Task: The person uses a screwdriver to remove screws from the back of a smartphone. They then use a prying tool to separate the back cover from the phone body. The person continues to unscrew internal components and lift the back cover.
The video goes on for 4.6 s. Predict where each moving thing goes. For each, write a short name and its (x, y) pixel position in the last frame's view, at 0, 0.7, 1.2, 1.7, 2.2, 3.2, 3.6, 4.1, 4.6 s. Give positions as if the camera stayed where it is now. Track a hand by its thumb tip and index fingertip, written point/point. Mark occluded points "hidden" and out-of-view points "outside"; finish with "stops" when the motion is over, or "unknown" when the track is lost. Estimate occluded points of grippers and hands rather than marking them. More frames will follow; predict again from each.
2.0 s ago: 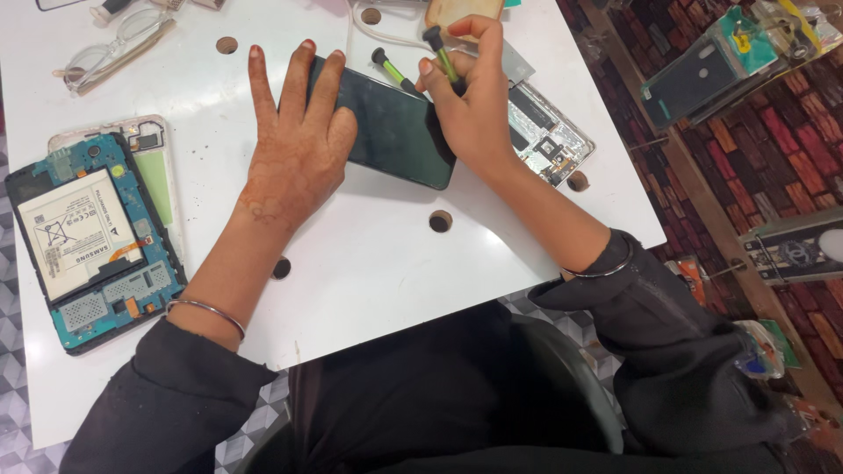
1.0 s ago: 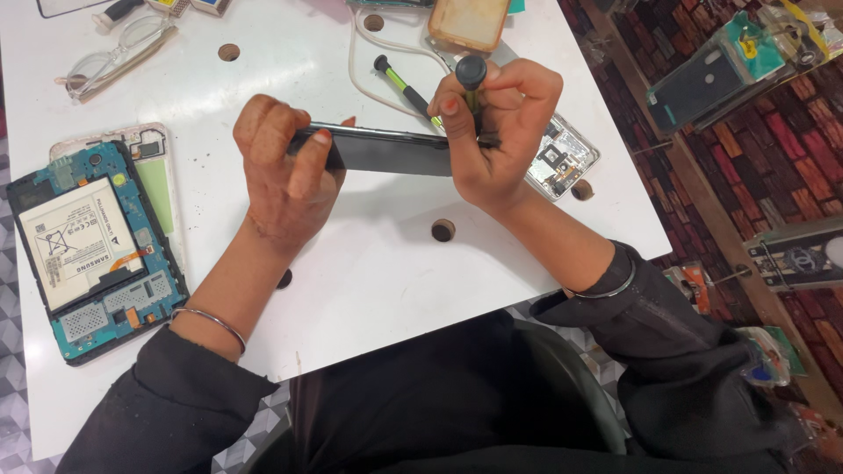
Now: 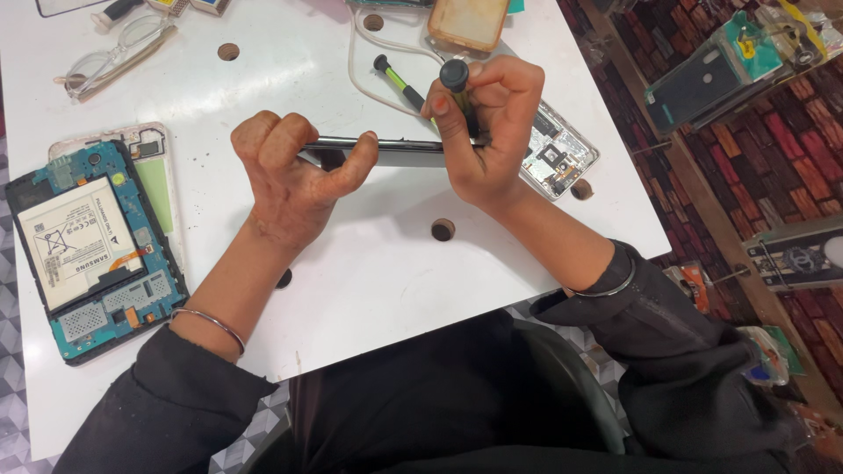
green and black screwdriver: (464, 105) (462, 104) (458, 104) (454, 101) (457, 94) (459, 92) (456, 92) (455, 93) (468, 82)
left hand: (336, 139)/(379, 157) (327, 143)/(366, 147) (326, 146)/(364, 139) (325, 146)/(364, 133) (323, 153)/(366, 123) (340, 161)/(368, 117) (345, 166)/(372, 121) (351, 169)/(375, 121) (366, 175)/(371, 119)
right hand: (440, 101)/(474, 82) (435, 98)/(470, 78) (434, 98)/(465, 79) (430, 97)/(461, 76) (431, 85)/(461, 69) (435, 80)/(465, 66) (430, 81)/(461, 65) (432, 82)/(460, 63) (442, 67)/(473, 50)

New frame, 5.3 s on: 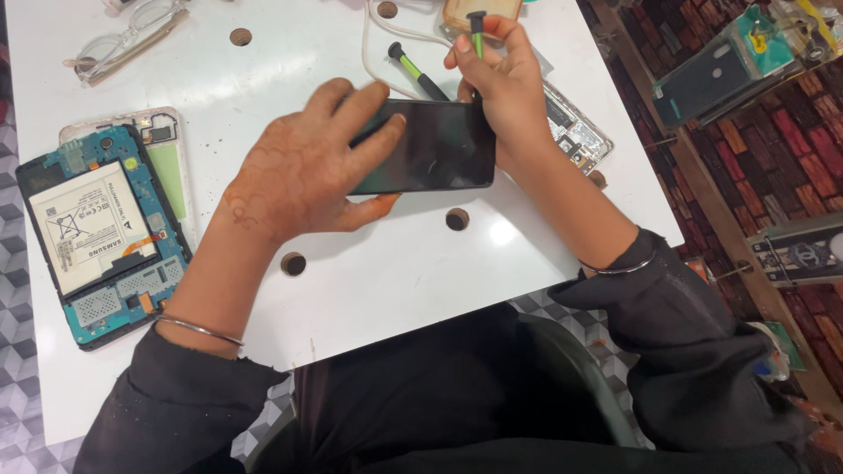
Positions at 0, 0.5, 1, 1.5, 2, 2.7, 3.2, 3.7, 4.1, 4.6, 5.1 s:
black smartphone with exposed back: (415, 146) (423, 116) (417, 113) (382, 116) (342, 148) (339, 157) (339, 159) (341, 164) (339, 171) (342, 180) (351, 175)
green and black screwdriver: (478, 68) (479, 79) (477, 78) (479, 83) (481, 82) (479, 86) (478, 85) (468, 91) (464, 96) (464, 93) (455, 106)
left hand: (385, 190)/(395, 123) (384, 156)/(411, 129) (381, 148)/(403, 127) (344, 119)/(327, 103) (306, 104)/(304, 111) (279, 183)/(309, 97) (264, 164)/(296, 94) (278, 168)/(306, 121) (283, 228)/(289, 132) (289, 233)/(285, 149) (297, 228)/(288, 154)
right hand: (458, 43)/(474, 27) (454, 54)/(461, 40) (453, 54)/(461, 39) (448, 44)/(459, 36) (455, 43)/(470, 24) (451, 50)/(462, 27) (450, 50)/(460, 28) (436, 71)/(445, 42) (428, 71)/(437, 50) (421, 86)/(437, 49) (413, 122)/(422, 73)

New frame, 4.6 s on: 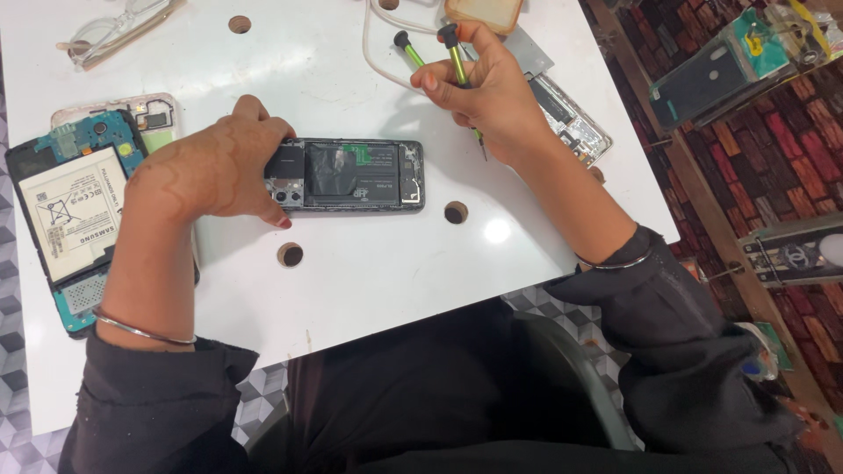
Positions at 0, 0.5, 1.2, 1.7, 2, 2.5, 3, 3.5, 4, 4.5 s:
black smartphone with exposed back: (340, 175) (349, 171) (362, 160) stops
green and black screwdriver: (465, 90) (456, 102) (468, 107) (469, 112) (467, 115) (467, 111) stops
left hand: (285, 228)/(282, 143) (293, 223)/(285, 148) (345, 211)/(305, 118) (411, 205)/(402, 130) stops
right hand: (422, 81)/(438, 44) (413, 118)/(423, 68) (430, 114)/(431, 98) (434, 121)/(431, 95) (433, 123)/(429, 98) (428, 124)/(434, 93) (431, 129)/(433, 92) (433, 124)/(430, 91) (430, 112)/(435, 92) (427, 95)/(440, 41)

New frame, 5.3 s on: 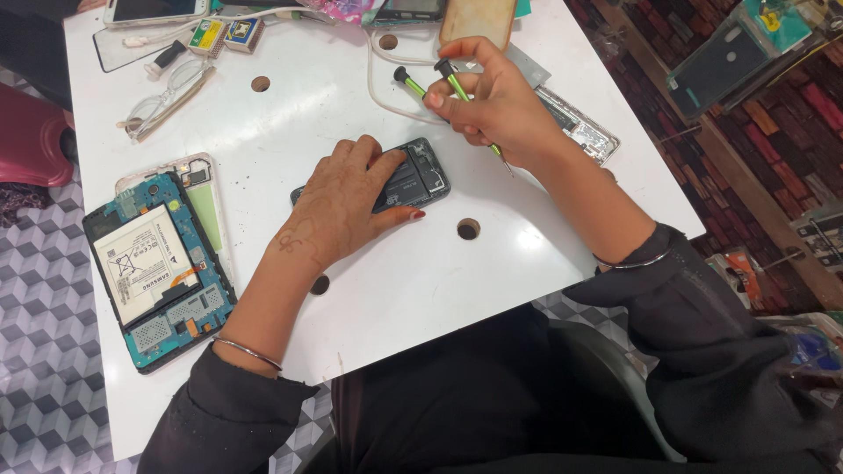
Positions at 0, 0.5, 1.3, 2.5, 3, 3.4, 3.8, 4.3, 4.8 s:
green and black screwdriver: (476, 115) (460, 138) (465, 145) (472, 125) (470, 126) (467, 134) (468, 136) (469, 83) (460, 79)
right hand: (429, 103)/(441, 56) (425, 170)/(414, 124) (432, 172)/(420, 133) (428, 134)/(429, 112) (430, 141)/(427, 112) (428, 149)/(420, 115) (426, 152)/(413, 114) (461, 92)/(451, 27) (438, 90)/(494, 18)

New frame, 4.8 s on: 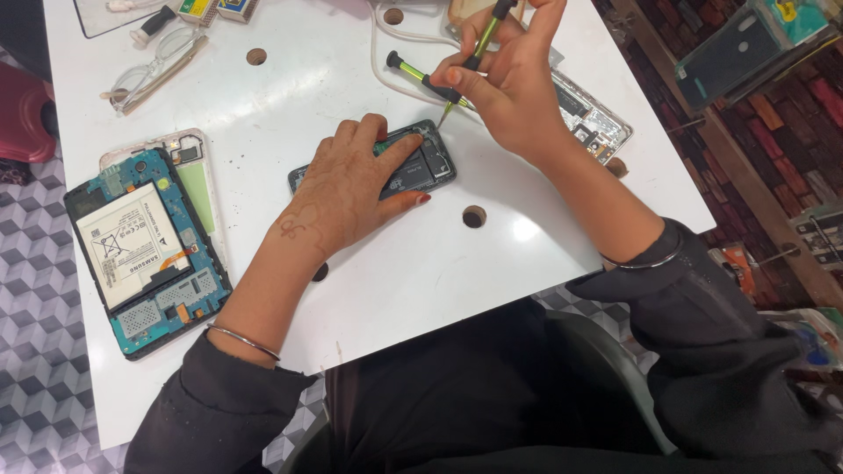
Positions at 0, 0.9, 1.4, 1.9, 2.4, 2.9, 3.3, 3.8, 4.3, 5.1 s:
green and black screwdriver: (474, 59) (453, 71) (451, 68) (452, 77) (452, 80) (443, 109) (448, 94) (453, 76) (459, 60) (432, 96)
pale green and white pry tool: hidden hidden hidden hidden hidden (456, 40) (472, 49) (470, 56) hidden hidden
left hand: (423, 203)/(417, 141) (424, 203)/(416, 140) (350, 82)/(357, 85) (321, 7)/(325, 2) (348, 15)/(347, 17) outside (421, 5)/(407, 13) (410, 23)/(385, 38) (348, 203)/(334, 145) (345, 244)/(332, 163)
right hand: (450, 70)/outside (426, 95)/(474, 34) (428, 89)/(467, 23) (430, 97)/(461, 29) (428, 98)/(461, 27) (431, 123)/(435, 81) (421, 142)/(410, 125) (420, 133)/(416, 106) (437, 74)/outside (412, 120)/(438, 50)

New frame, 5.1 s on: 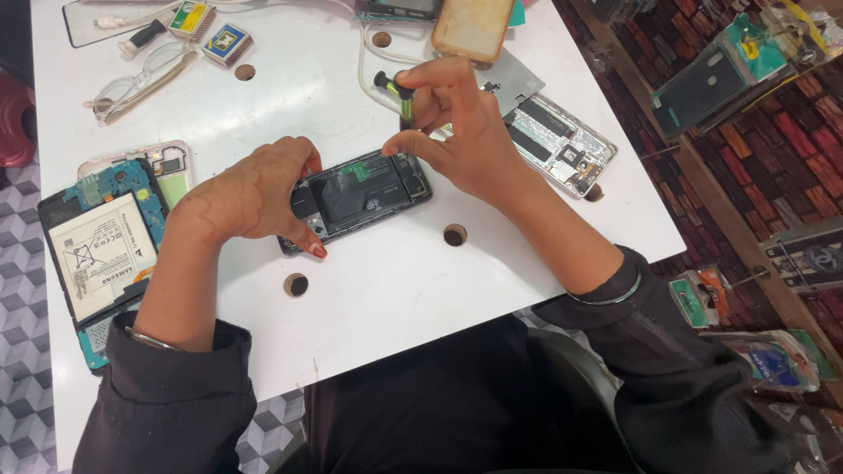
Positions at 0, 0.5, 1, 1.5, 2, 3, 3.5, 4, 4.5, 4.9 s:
left hand: (319, 259)/(309, 178) (318, 259)/(309, 176) (321, 260)/(311, 175) (323, 261)/(312, 175) (323, 261)/(313, 176) (390, 249)/(401, 164) (196, 159)/(197, 150) (205, 167)/(220, 166) (209, 168)/(225, 166) (216, 164)/(216, 163)
right hand: (387, 140)/(411, 75) (398, 132)/(433, 71) (405, 148)/(442, 75) (416, 123)/(442, 77) (399, 135)/(430, 65) (393, 134)/(407, 70) (414, 121)/(430, 73) (396, 139)/(421, 73) (397, 138)/(415, 67) (398, 138)/(417, 64)

